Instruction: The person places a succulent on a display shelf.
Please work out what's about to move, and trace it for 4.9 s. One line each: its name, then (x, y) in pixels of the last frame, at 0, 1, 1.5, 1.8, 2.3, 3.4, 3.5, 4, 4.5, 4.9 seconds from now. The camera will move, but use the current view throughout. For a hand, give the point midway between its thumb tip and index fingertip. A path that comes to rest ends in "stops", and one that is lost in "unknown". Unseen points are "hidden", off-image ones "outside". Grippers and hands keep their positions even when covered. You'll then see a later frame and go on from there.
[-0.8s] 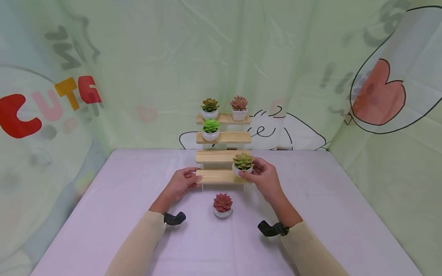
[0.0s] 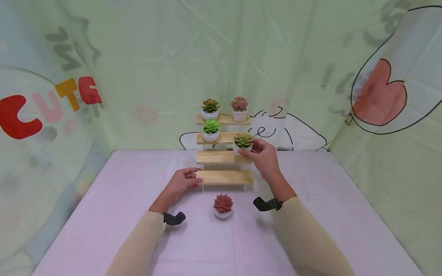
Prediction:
olive-green succulent in round white pot: (242, 144) (239, 131) stops
right hand: (253, 143) (248, 131) (249, 130) (248, 131) (250, 132) (248, 170) (247, 175) (238, 198) (232, 205) (230, 206)

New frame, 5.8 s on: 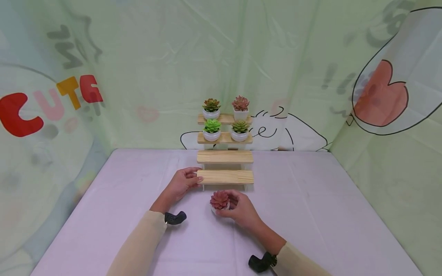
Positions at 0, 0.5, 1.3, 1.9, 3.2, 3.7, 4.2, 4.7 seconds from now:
dark red succulent in round white pot: (220, 202) (218, 197) (217, 183) (215, 173) (212, 155) (211, 152) stops
right hand: (227, 202) (226, 197) (224, 183) (223, 172) (221, 154) stops

